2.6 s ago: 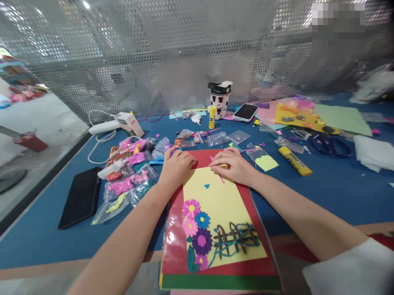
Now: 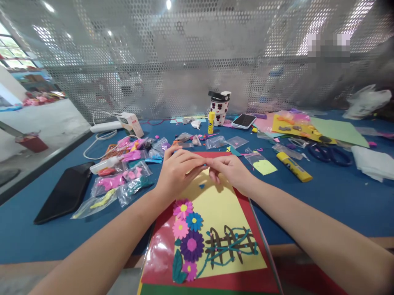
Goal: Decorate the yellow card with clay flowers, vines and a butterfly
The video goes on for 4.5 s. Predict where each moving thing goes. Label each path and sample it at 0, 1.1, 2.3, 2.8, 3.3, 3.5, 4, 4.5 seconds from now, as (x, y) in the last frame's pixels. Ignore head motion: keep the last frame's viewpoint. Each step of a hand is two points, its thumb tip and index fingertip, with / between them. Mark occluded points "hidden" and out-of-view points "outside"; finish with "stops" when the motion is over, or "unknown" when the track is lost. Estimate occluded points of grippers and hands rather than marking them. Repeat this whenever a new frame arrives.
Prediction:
left hand: (205, 165)/(206, 165) (211, 167)/(214, 168) (211, 163)/(214, 166) (211, 161)/(209, 165) (211, 160)/(212, 167) (212, 162)/(212, 166) (211, 162)/(212, 168) (209, 161)/(207, 164)
right hand: (205, 160)/(213, 179) (209, 166)/(204, 167) (212, 163)/(206, 164) (211, 161)/(206, 163) (211, 160)/(205, 165) (212, 160)/(206, 162) (210, 164)/(205, 164) (211, 166)/(202, 160)

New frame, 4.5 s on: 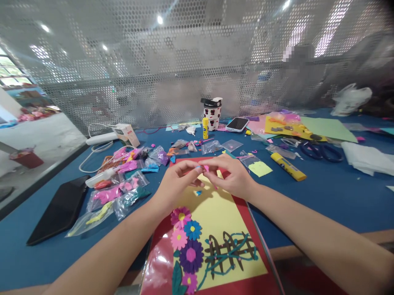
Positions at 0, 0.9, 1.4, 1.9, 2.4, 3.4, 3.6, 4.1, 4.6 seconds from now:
left hand: (204, 167)/(203, 170) (206, 170)/(209, 170) (206, 169)/(213, 173) (206, 168)/(214, 173) (206, 171)/(212, 174) (208, 171)/(206, 164) (205, 173)/(204, 167) (205, 173)/(205, 170) (207, 171)/(206, 172)
right hand: (206, 172)/(197, 167) (206, 169)/(203, 171) (207, 170)/(205, 172) (207, 170)/(204, 169) (208, 171)/(202, 172) (208, 169)/(204, 168) stops

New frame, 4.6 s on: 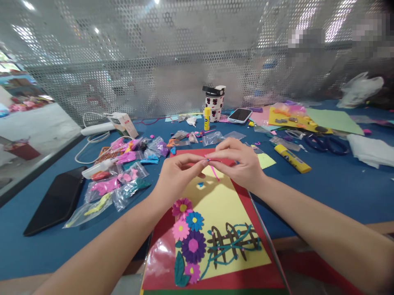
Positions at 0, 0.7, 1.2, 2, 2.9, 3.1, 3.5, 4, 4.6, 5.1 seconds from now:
left hand: (209, 161)/(208, 163) (205, 165)/(206, 158) (206, 165)/(205, 156) (205, 165)/(203, 160) (206, 167)/(203, 156) (206, 162)/(205, 161) (207, 161)/(208, 165) (205, 164)/(204, 160) (207, 167)/(203, 159) (207, 166)/(206, 161)

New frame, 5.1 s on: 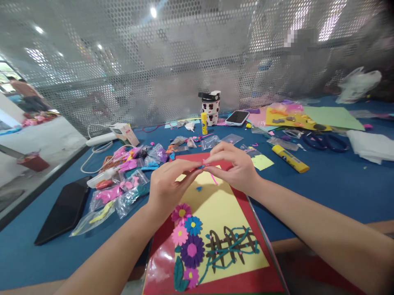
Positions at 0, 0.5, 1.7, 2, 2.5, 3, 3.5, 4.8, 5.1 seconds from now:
left hand: (203, 172)/(202, 166) (203, 172)/(201, 166) (205, 166)/(208, 169) (205, 169)/(203, 172) (201, 163)/(199, 167) (206, 169)/(206, 171) (207, 170)/(208, 172) (196, 163)/(194, 160) (204, 168)/(203, 170)
right hand: (204, 168)/(205, 165) (204, 167)/(205, 166) (204, 167)/(199, 168) (202, 171)/(195, 167) (204, 168)/(196, 162) (203, 170)/(197, 169) (204, 170)/(197, 168) (204, 181)/(200, 181) (202, 168)/(196, 166)

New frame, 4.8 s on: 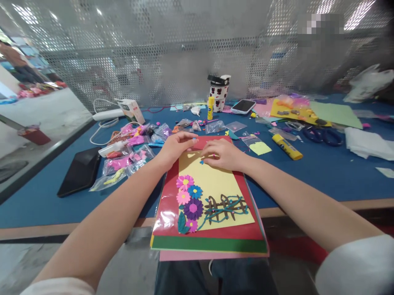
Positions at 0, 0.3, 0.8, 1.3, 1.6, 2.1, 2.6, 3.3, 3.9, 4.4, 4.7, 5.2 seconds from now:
left hand: (200, 141)/(198, 138) (207, 144)/(206, 147) (208, 144)/(207, 149) (207, 140)/(207, 146) (206, 140)/(207, 145) (207, 147)/(205, 141) (208, 147)/(206, 138) (210, 140)/(210, 145) (210, 142)/(210, 148) (212, 144)/(211, 148) (210, 143)/(210, 148) (206, 145)/(205, 141)
right hand: (205, 159)/(201, 158) (205, 145)/(200, 142) (206, 145)/(201, 145) (208, 142)/(205, 143) (208, 142)/(206, 143) (209, 142)/(207, 143) (209, 142)/(208, 143) (209, 142)/(207, 141) (208, 144)/(206, 144) (207, 145)/(204, 146) (207, 144)/(204, 144) (209, 142)/(206, 142)

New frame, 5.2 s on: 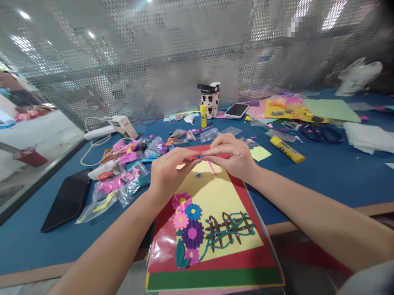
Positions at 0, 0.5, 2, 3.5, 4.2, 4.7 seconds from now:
pink plastic clay tool: (211, 166) (210, 166) (210, 166) (208, 163) (204, 157) (205, 156)
small blue clay piece: (201, 157) (201, 156) (202, 158) (202, 157) (203, 176) (203, 176)
left hand: (201, 161)/(199, 155) (201, 160)/(200, 154) (205, 162)/(203, 157) (187, 155)/(185, 145) (197, 169)/(199, 171) (197, 171)/(200, 173)
right hand: (204, 157)/(201, 157) (205, 155)/(203, 156) (204, 157)/(203, 157) (204, 157)/(203, 157) (204, 175)/(203, 176) (206, 174)/(202, 175)

